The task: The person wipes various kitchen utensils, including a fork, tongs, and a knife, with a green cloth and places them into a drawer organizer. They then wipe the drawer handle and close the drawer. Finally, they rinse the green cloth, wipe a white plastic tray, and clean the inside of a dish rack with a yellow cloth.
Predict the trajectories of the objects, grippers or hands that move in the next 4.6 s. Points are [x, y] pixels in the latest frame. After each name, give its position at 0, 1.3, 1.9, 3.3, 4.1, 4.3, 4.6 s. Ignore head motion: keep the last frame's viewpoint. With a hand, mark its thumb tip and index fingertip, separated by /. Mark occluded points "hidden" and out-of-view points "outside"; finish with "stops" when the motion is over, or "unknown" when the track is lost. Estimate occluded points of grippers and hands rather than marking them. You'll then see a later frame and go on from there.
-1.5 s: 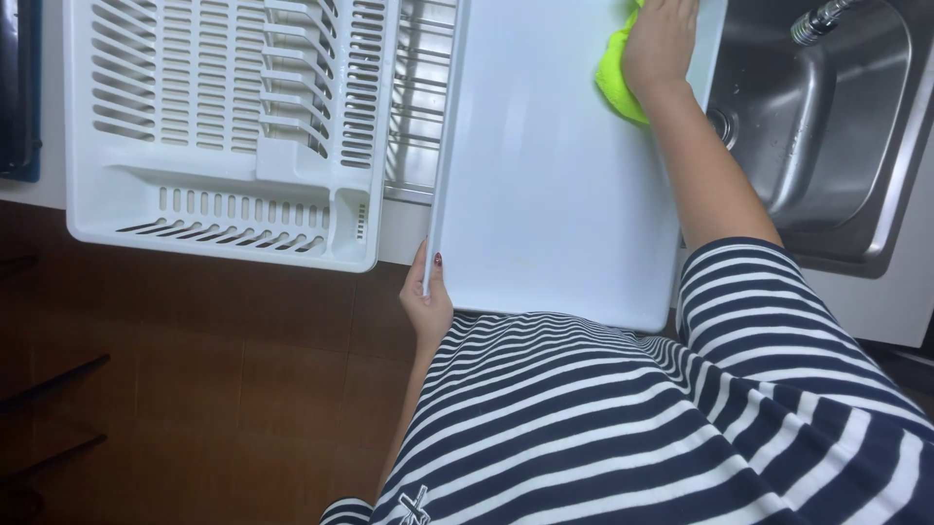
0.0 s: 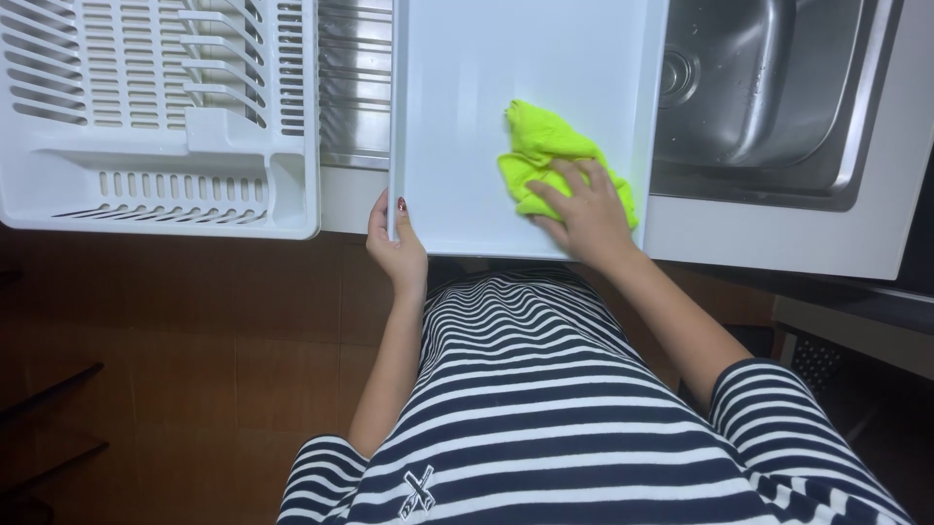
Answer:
white plastic tray: [528, 95] [552, 105] [530, 118] [477, 119] [423, 125] [406, 131] [363, 139]
neon yellow-green cloth: [558, 163] [724, 199] stops
white plastic dish rack: [158, 73] [158, 73] [158, 73] [195, 134] [203, 132] [176, 185] [107, 284]
left hand: [401, 206]/[393, 189] [398, 197]/[395, 183] [318, 233]/[325, 229] [222, 262]/[235, 251] [251, 259]/[260, 246] [238, 308]/[240, 295] [198, 376]/[200, 360]
right hand: [529, 223]/[527, 188] [662, 183]/[701, 157] [643, 193]/[639, 181] [589, 177]/[589, 161] [550, 176]/[553, 163] [530, 172]/[530, 158] [480, 176]/[481, 161]

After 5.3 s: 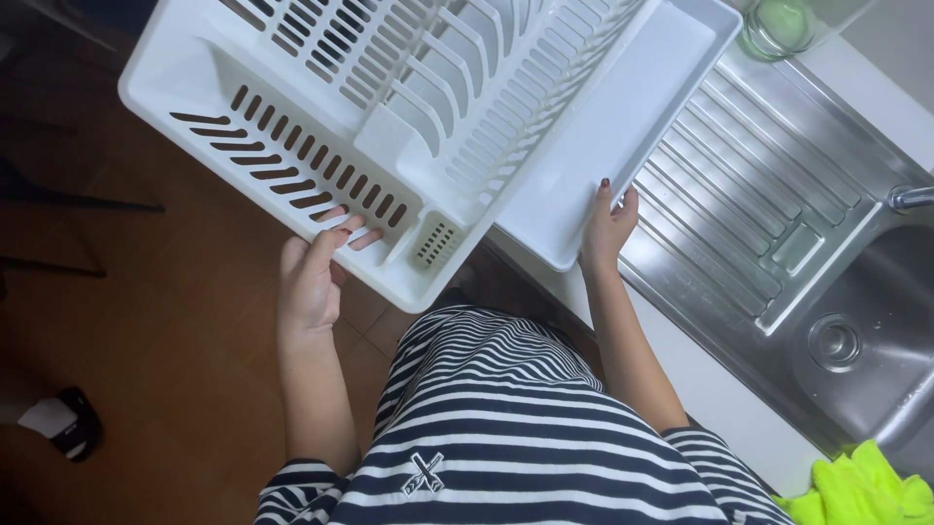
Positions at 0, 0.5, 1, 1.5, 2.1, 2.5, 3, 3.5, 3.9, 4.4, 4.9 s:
white plastic tray: [598, 124] [532, 98] [472, 75] [418, 54] stops
neon yellow-green cloth: [861, 493] [861, 493] [861, 493] [861, 493] outside outside [579, 223] [583, 221] [649, 230] [562, 274] [615, 186]
white plastic dish rack: [397, 90] [471, 71] [484, 85] [581, 207] [637, 279] [630, 283] [644, 309] [661, 300] [671, 317] [676, 329] [684, 334]
left hand: [337, 231]/[347, 210] [345, 200]/[358, 185] [343, 189]/[362, 174] [387, 222]/[407, 212] [480, 285]/[488, 272] [475, 291]/[485, 278] [479, 278]/[481, 254] [489, 271]/[491, 239] [500, 270]/[498, 227] [501, 266]/[504, 223] [506, 270]/[519, 234]
right hand: [606, 183]/[610, 176] [583, 130]/[554, 117] [627, 163]/[616, 138] [770, 399]/[754, 373] [781, 505]/outside outside [578, 249]/[631, 212] [564, 250]/[584, 234] [628, 247]/[640, 220] [554, 321]/[540, 285] [586, 186]/[590, 180]

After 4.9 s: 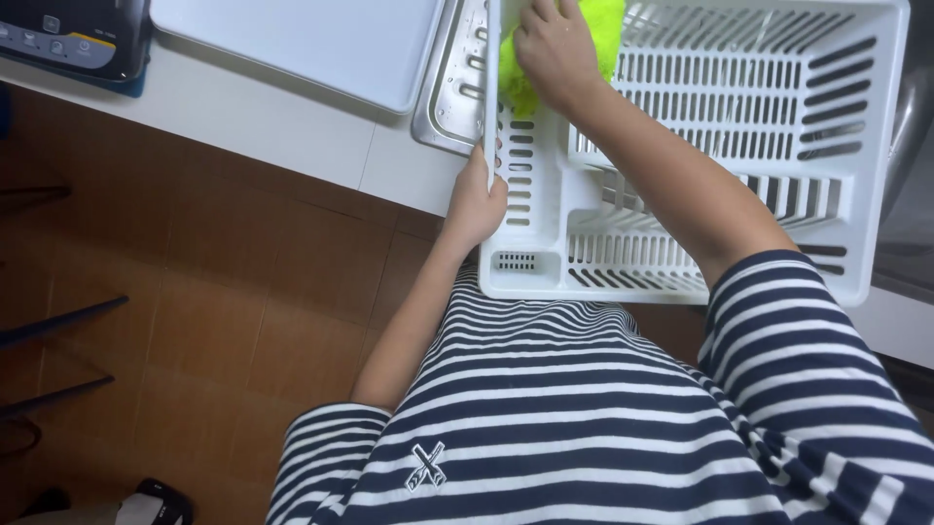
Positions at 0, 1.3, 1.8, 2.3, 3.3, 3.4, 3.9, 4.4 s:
neon yellow-green cloth: [560, 47] [603, 111] [551, 162] [724, 233] [734, 273] [722, 273] [614, 267] [608, 172]
white plastic dish rack: [689, 149] [686, 160] [700, 169] [694, 193] [681, 200] [680, 198] [683, 198] [697, 204]
left hand: [496, 176]/[492, 137] [503, 142]/[500, 115] [516, 133]/[516, 113] [514, 135]/[518, 112] [507, 132]/[510, 97] [506, 131]/[511, 102] [513, 127]/[521, 117] [523, 141]/[531, 120]
right hand: [534, 59]/[534, 50] [607, 130]/[600, 87] [515, 226]/[542, 215] [765, 223]/[746, 212] [738, 302]/[757, 295] [718, 295]/[736, 292] [612, 274]/[600, 260] [585, 216]/[608, 178]

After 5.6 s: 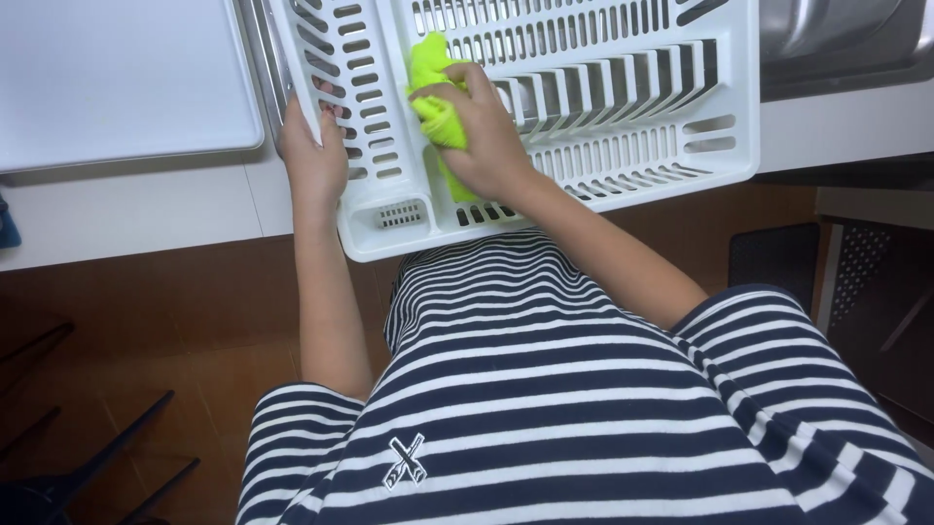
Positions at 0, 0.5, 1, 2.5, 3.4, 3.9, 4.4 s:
neon yellow-green cloth: [442, 111] outside outside outside outside outside [724, 79]
white plastic dish rack: [525, 80] [524, 68] [519, 60] [513, 65] [508, 63] [490, 73] [480, 66]
left hand: [327, 115]/[320, 80] [325, 113]/[324, 82] [325, 115]/[325, 83] [318, 125]/[308, 84] [320, 128]/[311, 88] [303, 135]/[293, 97] [306, 146]/[289, 107]
right hand: [449, 135]/[434, 94] [499, 27]/[485, 1] outside outside unknown

